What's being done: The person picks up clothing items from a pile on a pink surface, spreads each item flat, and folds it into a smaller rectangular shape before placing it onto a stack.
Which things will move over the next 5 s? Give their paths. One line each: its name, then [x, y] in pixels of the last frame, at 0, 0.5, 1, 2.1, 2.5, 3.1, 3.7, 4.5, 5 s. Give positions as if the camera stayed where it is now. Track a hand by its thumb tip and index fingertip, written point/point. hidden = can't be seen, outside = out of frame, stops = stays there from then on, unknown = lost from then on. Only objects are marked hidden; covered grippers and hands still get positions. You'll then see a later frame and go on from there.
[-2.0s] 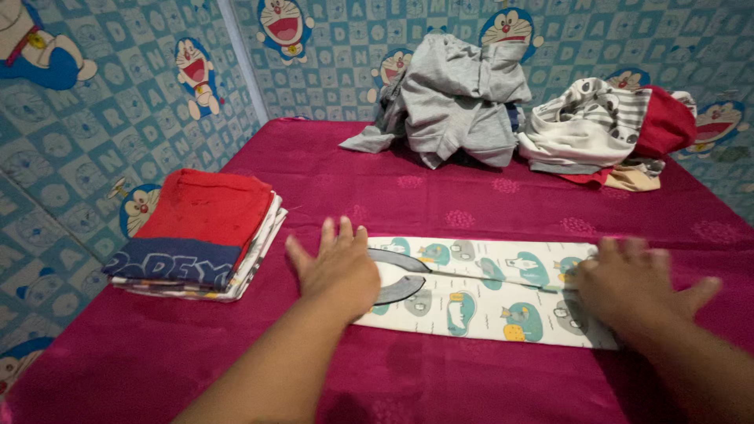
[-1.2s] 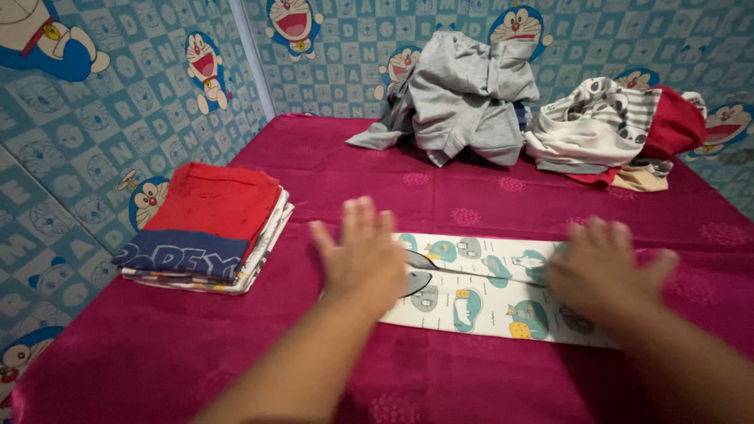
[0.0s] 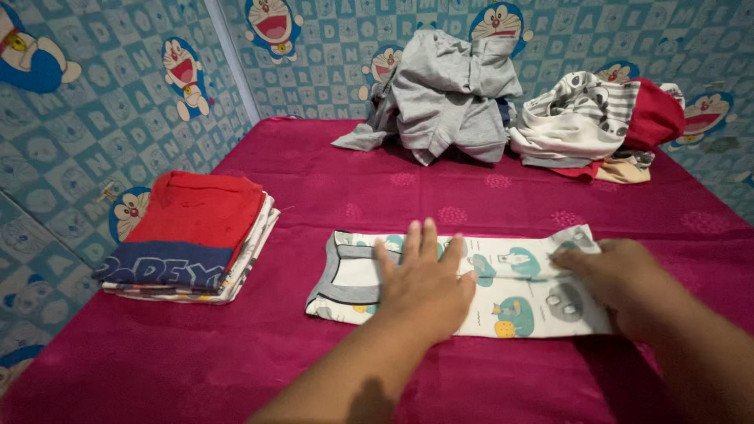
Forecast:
white shirt with teal animal print: [474, 284] [462, 278] [454, 270] [405, 282] [416, 288] [417, 281] [388, 267] [492, 276] [484, 276]
left hand: [472, 272]/[455, 232] [553, 290]/[525, 237] [419, 204]/[459, 190] [402, 256]/[396, 230] [409, 263]/[401, 232] [390, 258]/[393, 245] [404, 215]/[435, 220] [422, 253]/[409, 236] [446, 256]/[429, 255]
right hand: [552, 258]/[561, 273] [571, 233]/[568, 244] [465, 195]/[468, 190] [418, 275]/[434, 241] [429, 250]/[451, 223] [455, 276]/[479, 262] [404, 293]/[390, 286] [531, 262]/[541, 254] [513, 245]/[538, 244]

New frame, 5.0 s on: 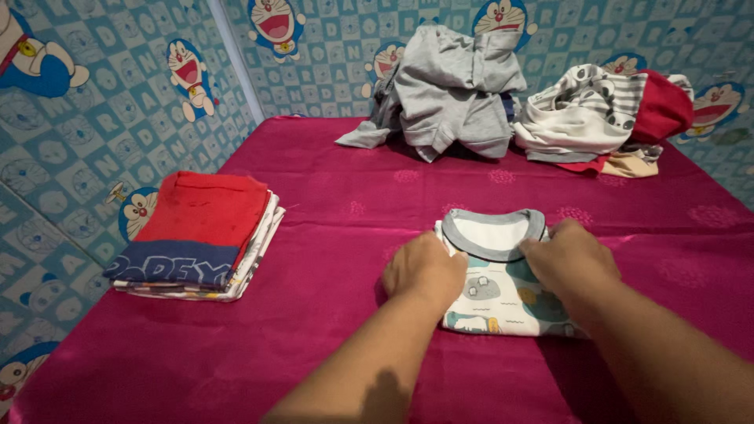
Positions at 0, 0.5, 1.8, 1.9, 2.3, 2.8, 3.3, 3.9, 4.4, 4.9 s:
white shirt with teal animal print: [497, 277] [495, 274] [498, 280] [500, 276] [440, 262] [273, 194] [204, 221] [208, 220] [188, 233] [188, 233]
left hand: [458, 256]/[440, 255] [485, 245]/[454, 209] [469, 274]/[444, 255] [462, 270]/[446, 248] [391, 245]/[393, 220] [221, 181]/[228, 160] [144, 220]/[132, 204] [209, 233]/[192, 200] [214, 234]/[206, 197] [288, 215]/[279, 180]
right hand: [527, 245]/[553, 243] [513, 244]/[534, 209] [521, 270]/[553, 267] [523, 260]/[544, 252] [463, 239]/[452, 250] [302, 176]/[303, 170] [228, 199]/[229, 188] [225, 227]/[241, 205] [215, 259]/[233, 214] [321, 233]/[334, 190]

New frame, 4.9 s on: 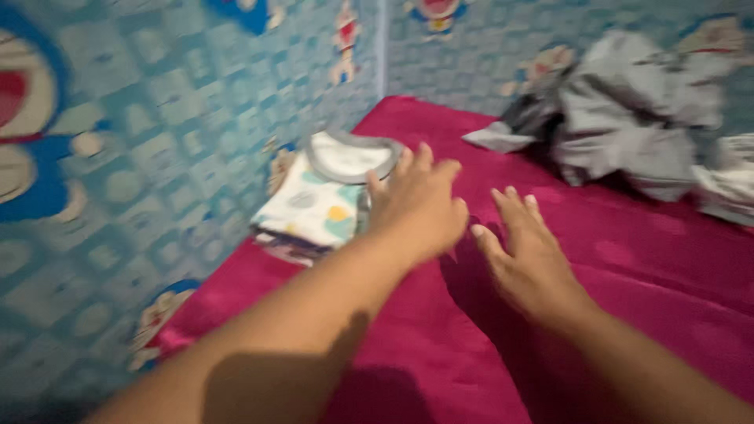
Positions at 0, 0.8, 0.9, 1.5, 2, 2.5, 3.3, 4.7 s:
striped panda shirt: [730, 174] [730, 174] [730, 174] outside outside outside [723, 317] outside
left hand: [458, 205]/[451, 166] outside/[753, 167] outside outside outside outside [643, 312]/[626, 293] [654, 192]/[652, 202]
right hand: [480, 232]/[500, 189] outside outside outside outside outside [673, 309]/[680, 271] outside

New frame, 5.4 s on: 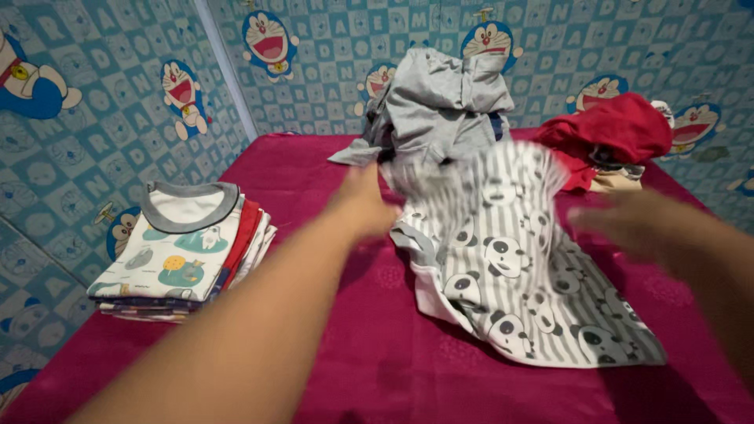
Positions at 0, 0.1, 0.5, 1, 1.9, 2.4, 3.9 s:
striped panda shirt: [509, 257] [509, 269] [509, 269] [509, 284] [481, 248] [473, 259] [481, 263]
left hand: [401, 214]/[377, 165] [403, 241]/[369, 208] [447, 248]/[398, 274] [401, 297]/[386, 300] [362, 255]/[352, 245] [364, 275]/[357, 245] [389, 273]/[390, 247]
right hand: [581, 217]/[592, 210] [577, 245]/[607, 235] [572, 272]/[610, 280] [609, 281]/[610, 308] [596, 238]/[607, 241] [567, 261]/[597, 237] [394, 389]/[388, 342]

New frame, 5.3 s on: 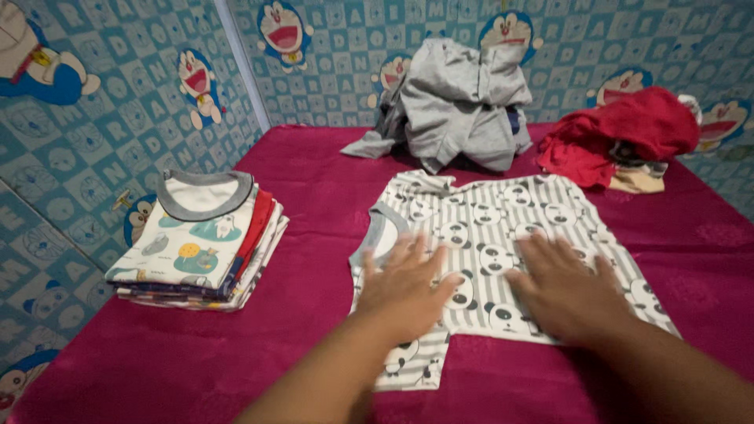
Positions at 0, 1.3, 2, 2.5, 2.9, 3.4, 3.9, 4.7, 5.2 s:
striped panda shirt: [489, 259] [484, 255] [476, 276] stops
left hand: [457, 279]/[441, 247] [377, 248]/[353, 239] [444, 258]/[427, 214] [420, 252]/[403, 236] [450, 241]/[437, 212] [463, 233]/[436, 197] [466, 236]/[445, 206] [419, 271]/[403, 237] [440, 298]/[429, 259]
right hand: [513, 277]/[526, 241] [599, 263]/[618, 257] [513, 275]/[527, 227] [545, 262]/[562, 231] [513, 247]/[520, 221] [494, 240]/[497, 212] [490, 244]/[497, 212] [531, 266]/[541, 235] [496, 290]/[508, 251]

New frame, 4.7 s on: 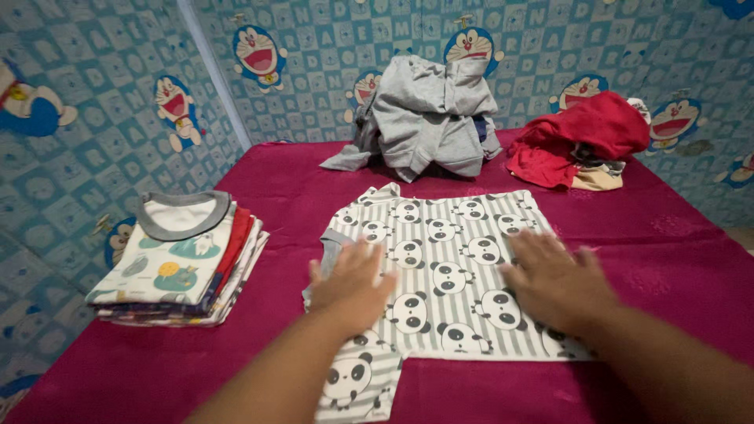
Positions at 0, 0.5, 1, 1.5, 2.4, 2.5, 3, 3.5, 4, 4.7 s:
striped panda shirt: [448, 277] [448, 277] [448, 277] [439, 278] [491, 144] [483, 121] [470, 210] [460, 246] [456, 250] [455, 267]
left hand: [394, 275]/[380, 242] [414, 301]/[404, 263] [423, 309]/[412, 270] [345, 306]/[301, 292] [292, 98]/[291, 90] outside [368, 166]/[330, 128] [371, 272]/[339, 271] [336, 296]/[332, 287] [383, 276]/[363, 247]
right hand: [504, 266]/[514, 235] [470, 291]/[482, 252] [458, 305]/[464, 262] [475, 355]/[465, 291] [688, 81]/[677, 80] [715, 52]/[709, 48] [554, 193]/[604, 136] [543, 273]/[581, 273] [570, 280]/[588, 289] [513, 275]/[537, 247]

